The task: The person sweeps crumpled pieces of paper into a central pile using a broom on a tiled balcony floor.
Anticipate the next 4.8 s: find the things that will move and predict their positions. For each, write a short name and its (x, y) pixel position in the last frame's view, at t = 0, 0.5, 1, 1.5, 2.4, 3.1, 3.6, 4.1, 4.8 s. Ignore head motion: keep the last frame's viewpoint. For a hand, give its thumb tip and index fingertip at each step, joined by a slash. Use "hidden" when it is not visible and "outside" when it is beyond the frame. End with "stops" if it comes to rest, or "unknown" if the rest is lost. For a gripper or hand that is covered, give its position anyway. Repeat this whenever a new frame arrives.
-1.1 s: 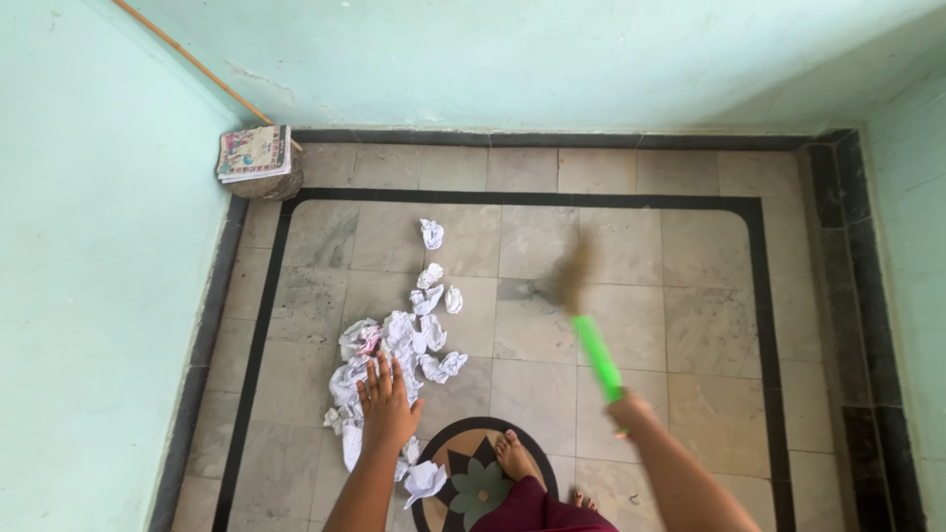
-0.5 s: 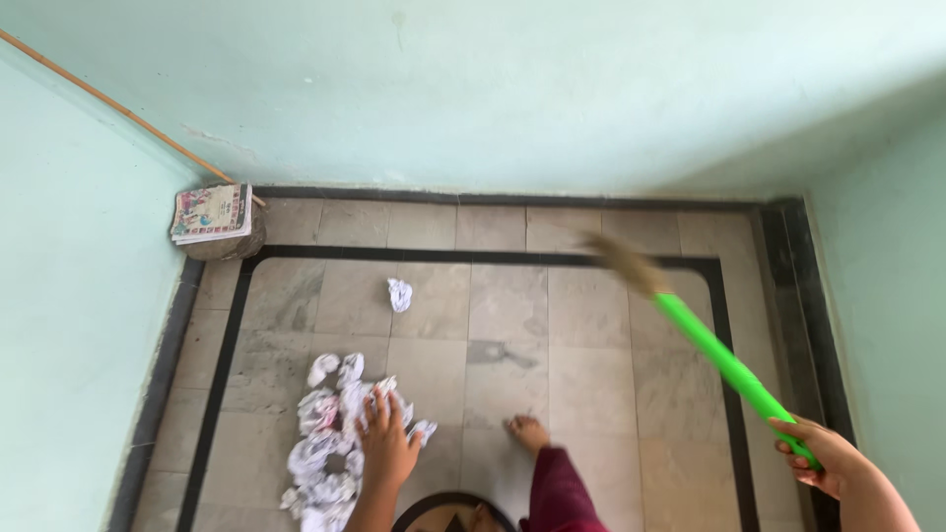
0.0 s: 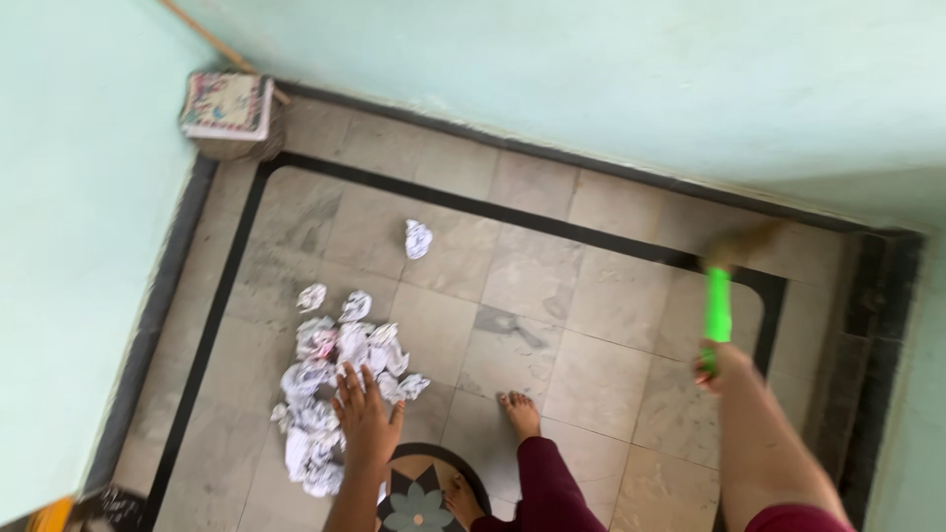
grass broom with green handle: (718, 290) (483, 264) (412, 398) (504, 400) (394, 344) (451, 198) (359, 276) (295, 436) outside
pile of crumpled papers: (337, 381) (337, 381) (343, 415) (326, 430) (326, 430) (326, 430) (326, 430) (260, 462) outside
crumpled white paper ball: (418, 238) (424, 230) (353, 282) (353, 282) (353, 282) (353, 282) (353, 282) hidden hidden
crumpled white paper ball: hidden hidden hidden (390, 315) (400, 252) (395, 178) hidden hidden hidden
left hand: (402, 401)/(361, 366) (409, 415)/(366, 388) (418, 516)/(365, 497) outside outside (315, 484)/(244, 498) (372, 509)/outside outside outside
right hand: (704, 338)/(704, 346) (553, 342)/(553, 319) (507, 412)/(489, 382) (572, 449)/(577, 440) (518, 389)/(517, 364) (480, 224)/(495, 234) (439, 288)/(442, 278) (371, 400)/(369, 396) outside

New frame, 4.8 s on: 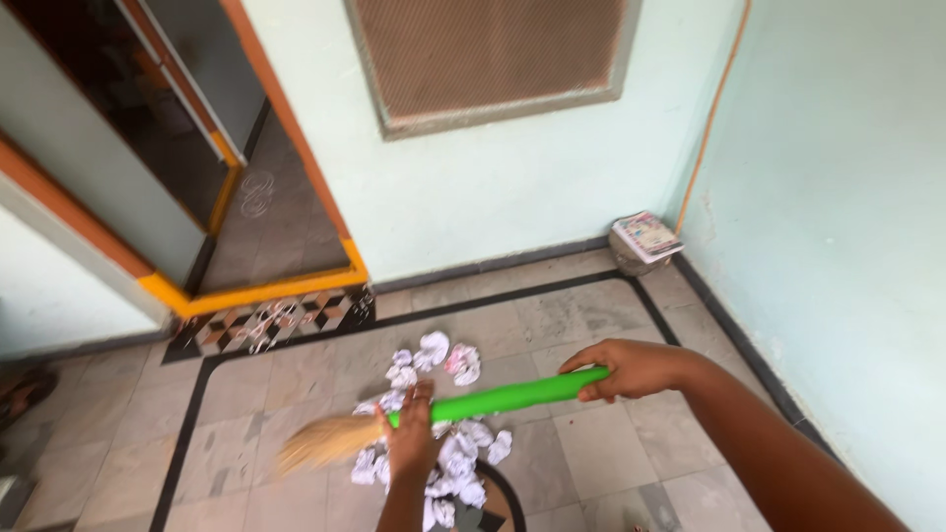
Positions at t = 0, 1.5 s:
grass broom with green handle: (451, 409) (451, 300)
left hand: (445, 436)/(428, 382) (504, 295)/(511, 266)
right hand: (582, 400)/(562, 376) (643, 316)/(630, 306)

